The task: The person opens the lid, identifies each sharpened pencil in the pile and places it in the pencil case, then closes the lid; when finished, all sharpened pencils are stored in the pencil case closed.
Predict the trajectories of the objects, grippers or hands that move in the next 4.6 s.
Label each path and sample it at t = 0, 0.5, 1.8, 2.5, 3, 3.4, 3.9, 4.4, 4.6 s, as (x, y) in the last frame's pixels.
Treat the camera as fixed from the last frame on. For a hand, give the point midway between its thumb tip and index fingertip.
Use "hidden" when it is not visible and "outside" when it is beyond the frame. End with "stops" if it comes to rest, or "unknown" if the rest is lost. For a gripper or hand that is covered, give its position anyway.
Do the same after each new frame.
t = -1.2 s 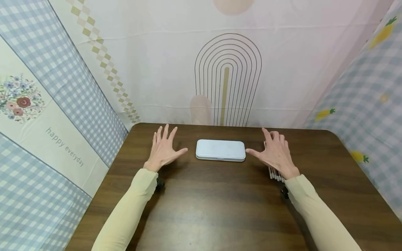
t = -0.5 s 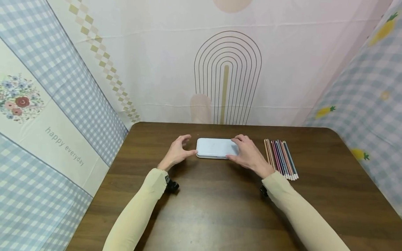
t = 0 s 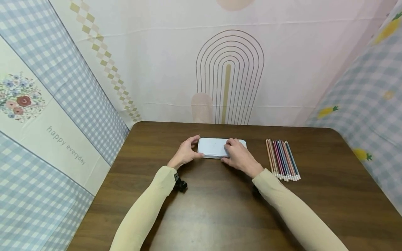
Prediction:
right hand: (225, 154) (226, 155) (227, 155) (228, 139) (228, 128) (228, 125) stops

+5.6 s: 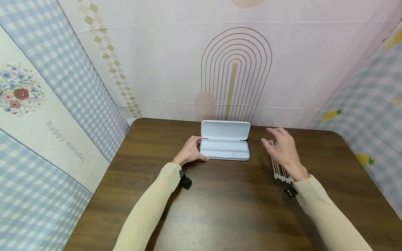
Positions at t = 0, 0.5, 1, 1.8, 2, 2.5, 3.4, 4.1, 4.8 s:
light teal pencil: (295, 161) (295, 161) (295, 161) (296, 160) (297, 160) (298, 158) (294, 147) (263, 147) (233, 146)
right hand: (266, 134) (287, 151) (298, 162) (301, 164) (301, 165) (302, 168) (304, 158) (276, 154) (246, 148)

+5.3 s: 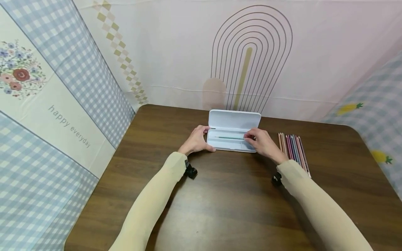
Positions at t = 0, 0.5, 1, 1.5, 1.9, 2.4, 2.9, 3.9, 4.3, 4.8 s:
right hand: (247, 139) (243, 138) (241, 139) (241, 139) (240, 139) (240, 136) (249, 133) (292, 147) (306, 155) (310, 161)

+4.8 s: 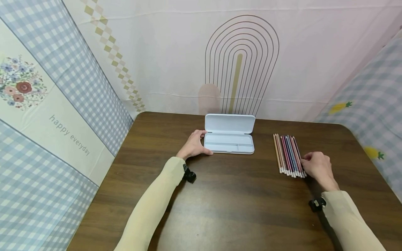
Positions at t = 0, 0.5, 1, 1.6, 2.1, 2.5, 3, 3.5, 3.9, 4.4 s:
black pencil: (300, 156) (300, 155) (301, 153) (299, 146) (291, 142) (279, 141) (267, 139) (251, 137) (238, 138) (229, 140)
right hand: (304, 160) (304, 161) (303, 164) (305, 157) (302, 153) (292, 149) (279, 146) (264, 141) (251, 140) (240, 140)

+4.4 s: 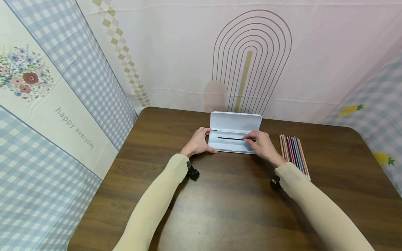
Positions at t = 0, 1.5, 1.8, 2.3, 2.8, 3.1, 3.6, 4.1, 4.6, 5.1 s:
right hand: (246, 139) (241, 141) (241, 141) (241, 141) (240, 138) (242, 137) (254, 136) (276, 141) (300, 151) (309, 162)

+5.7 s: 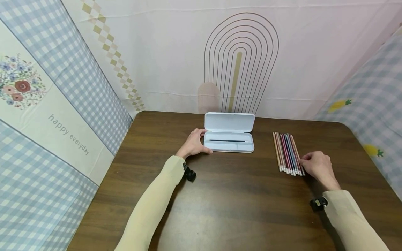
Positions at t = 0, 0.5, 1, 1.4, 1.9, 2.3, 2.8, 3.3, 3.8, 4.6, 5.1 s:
tan yellow pencil: (298, 154) (298, 152) (302, 151) (303, 146) (293, 141) (277, 137) (259, 141) (241, 140) (232, 137) (226, 138) (225, 139)
right hand: (303, 161) (304, 163) (305, 162) (312, 157) (305, 151) (290, 146) (273, 145) (254, 142) (245, 138) (236, 137) (235, 138)

